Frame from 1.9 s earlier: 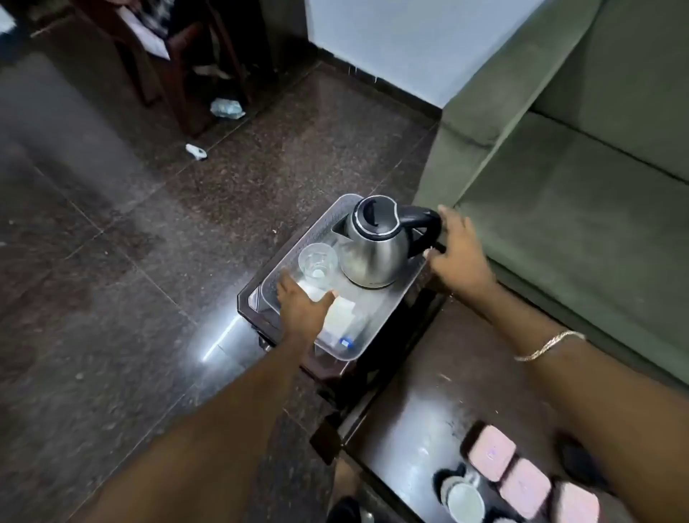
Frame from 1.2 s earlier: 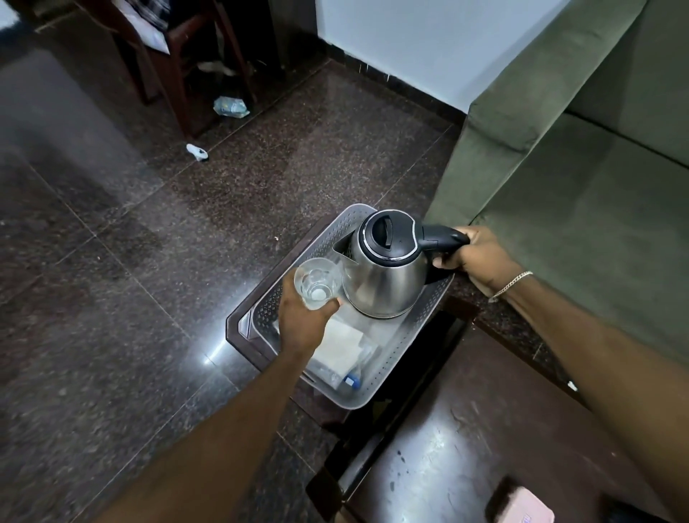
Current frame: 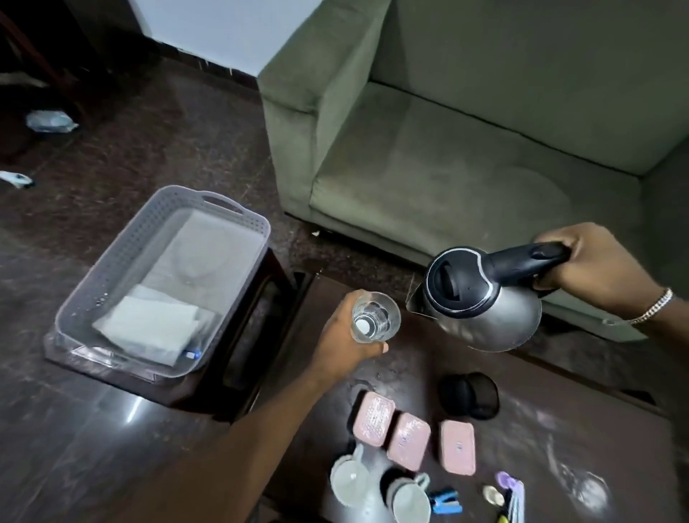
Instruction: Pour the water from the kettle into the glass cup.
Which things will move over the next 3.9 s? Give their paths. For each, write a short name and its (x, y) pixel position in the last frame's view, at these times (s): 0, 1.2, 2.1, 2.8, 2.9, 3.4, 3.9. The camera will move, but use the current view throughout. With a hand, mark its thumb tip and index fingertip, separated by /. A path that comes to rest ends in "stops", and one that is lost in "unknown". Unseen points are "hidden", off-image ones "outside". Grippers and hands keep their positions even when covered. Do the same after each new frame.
steel electric kettle: (481, 300) (524, 322) (527, 345) (500, 342) (500, 342) (489, 312) (360, 218)
clear drinking glass: (375, 318) (411, 335) (408, 348) (398, 346) stops
left hand: (387, 349)/(370, 298) (419, 371)/(410, 318) (417, 382)/(406, 329) (410, 379)/(399, 329) (409, 378)/(400, 329) (407, 380)/(393, 323) (296, 318)/(280, 266)
right hand: (546, 288)/(548, 274) (550, 300)/(548, 293) (540, 320)/(545, 315) (545, 324)/(546, 327) (546, 326)/(548, 329) (551, 325)/(546, 317) (440, 232)/(424, 215)

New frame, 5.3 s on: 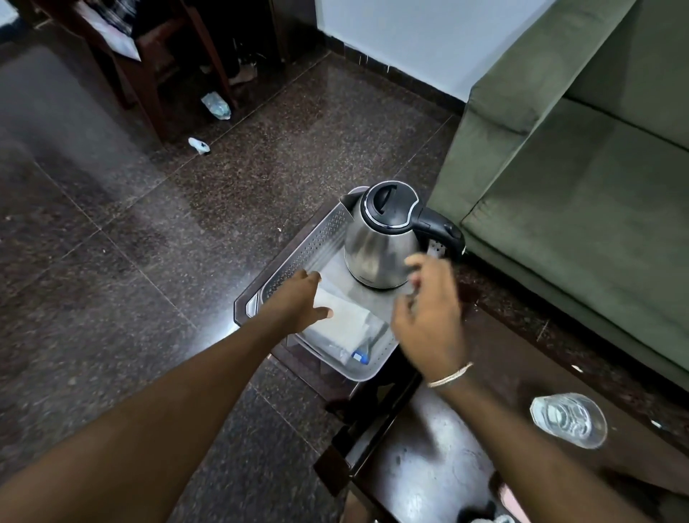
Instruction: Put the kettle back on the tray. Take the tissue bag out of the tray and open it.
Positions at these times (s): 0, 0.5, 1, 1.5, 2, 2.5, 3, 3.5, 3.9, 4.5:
clear zip bag with blue seal: (340, 325) (328, 324) (432, 317) outside outside outside outside outside outside outside
folded white tissue: (338, 321) (326, 321) (432, 313) outside outside hidden hidden hidden hidden hidden
left hand: (331, 314)/(316, 280) (322, 318)/(329, 287) (405, 305)/(381, 265) outside outside outside outside outside outside outside
right hand: (407, 301)/(406, 266) (336, 337)/(351, 305) (461, 343)/(476, 347) outside outside outside outside outside outside outside

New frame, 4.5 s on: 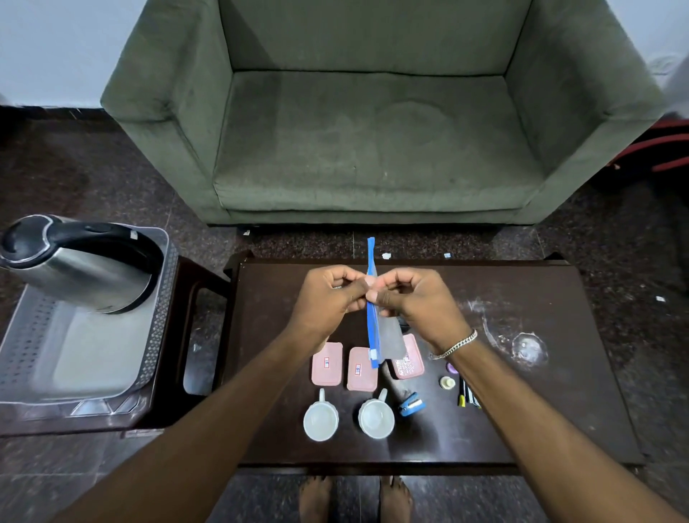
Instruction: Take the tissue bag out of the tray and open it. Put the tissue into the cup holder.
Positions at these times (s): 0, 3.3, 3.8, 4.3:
clear zip bag with blue seal: (377, 306) (359, 307) (305, 310) (292, 319)
folded white tissue: hidden (358, 297) (441, 280) (419, 314)
left hand: (369, 282)/(372, 286) (296, 295)/(301, 287) (249, 306)/(261, 291) (242, 311)/(252, 299)
right hand: (369, 296)/(372, 293) (365, 300)/(363, 285) (437, 282)/(444, 250) (419, 313)/(426, 306)

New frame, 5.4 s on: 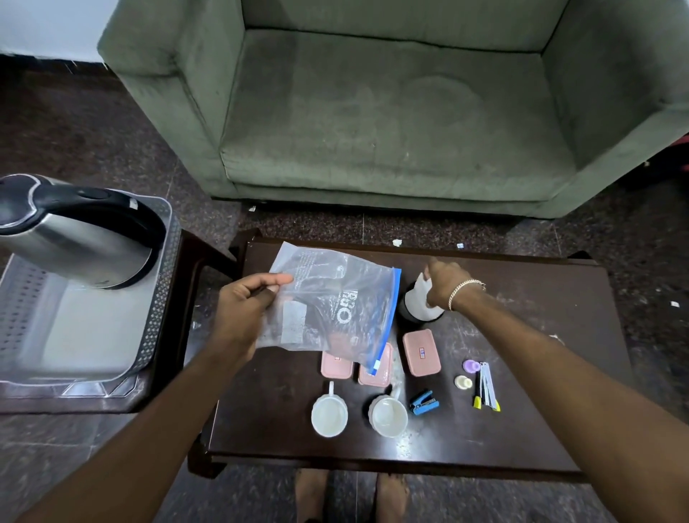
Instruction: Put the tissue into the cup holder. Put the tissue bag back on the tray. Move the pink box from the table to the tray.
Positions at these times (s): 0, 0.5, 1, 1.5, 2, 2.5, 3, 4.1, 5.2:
clear zip bag with blue seal: (332, 305) (343, 266) (373, 282) (356, 301) (312, 299) (60, 307) (75, 328) (58, 338) (58, 338)
small pink lidded box: (337, 359) (337, 359) (337, 359) (337, 359) (337, 359) (337, 359) (337, 359) (337, 359) (221, 311)
small pink lidded box: (375, 366) (375, 366) (375, 366) (375, 366) (375, 366) (375, 366) (375, 366) (375, 366) (297, 329)
left hand: (276, 290)/(290, 280) (283, 283)/(289, 260) (253, 294)/(237, 276) (307, 295)/(303, 267) (258, 283)/(261, 248) outside/(0, 278) (44, 348)/(51, 307) (298, 343)/(292, 322) (191, 325)/(197, 319)
right hand: (431, 304)/(430, 277) (410, 303)/(382, 322) (416, 259)/(411, 249) (399, 301)/(416, 224) (371, 277)/(372, 271) (144, 279)/(114, 277) (121, 335)/(118, 328) (333, 337)/(333, 325) (311, 341)/(319, 312)

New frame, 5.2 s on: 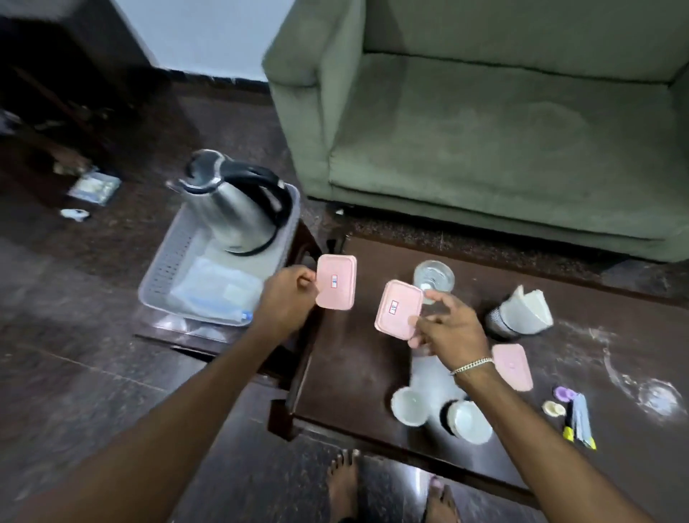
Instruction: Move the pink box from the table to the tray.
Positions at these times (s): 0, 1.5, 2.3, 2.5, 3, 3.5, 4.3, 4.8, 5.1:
small pink lidded box: (336, 281) (211, 292) stops
small pink lidded box: (399, 310) (240, 298) stops
small pink lidded box: (512, 367) (512, 367) (512, 367) (505, 361) (504, 364) (510, 363) (197, 258) (175, 280) (172, 273)
small blue stapler: (502, 416) (502, 416) (502, 416) (502, 416) (492, 393) (480, 368) (150, 269) (164, 273) (175, 278)
left hand: (309, 289)/(314, 285) (243, 274)/(235, 238) (463, 408)/(451, 399) (461, 412)/(448, 401) (515, 419)/(508, 413) (491, 373)/(470, 371) (158, 274)/(146, 284) (170, 281)/(153, 277) (177, 287)/(161, 278)
right hand: (413, 322)/(422, 297) (273, 287)/(280, 263) (526, 384)/(528, 384) (517, 374)/(518, 374) (517, 375)/(520, 376) (524, 376)/(529, 378) (209, 275)/(214, 275) (178, 284)/(184, 280) (182, 284)/(185, 285)

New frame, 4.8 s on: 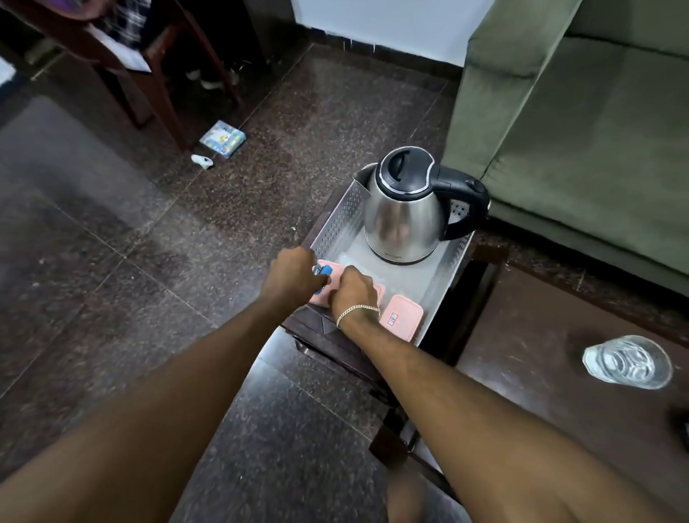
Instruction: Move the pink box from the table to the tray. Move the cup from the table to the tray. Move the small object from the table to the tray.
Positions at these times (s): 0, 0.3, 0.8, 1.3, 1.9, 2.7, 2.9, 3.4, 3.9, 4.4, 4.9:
small blue stapler: (322, 270) (330, 277) (324, 285) (324, 285) (324, 285) (324, 285) (324, 285) (324, 285) (324, 285) hidden hidden
small white teacup: outside outside outside outside (608, 488) (364, 249) (365, 246) (386, 262) (386, 262) hidden hidden
small white teacup: outside outside outside outside (647, 512) (414, 271) (409, 271) (419, 273) (419, 273) (419, 273) hidden
left hand: (328, 281)/(310, 271) (330, 287)/(317, 274) (526, 396)/(510, 357) outside/(602, 507) (576, 496)/(591, 452) (369, 264)/(352, 236) (368, 260)/(351, 237) (407, 263)/(386, 238) (621, 458)/(616, 374) outside outside
right hand: (338, 288)/(342, 283) (346, 292)/(347, 293) (584, 409)/(585, 411) outside outside/(674, 498) (405, 287)/(429, 267) (405, 289)/(423, 270) (439, 290)/(459, 260) (613, 455)/(669, 409) outside outside

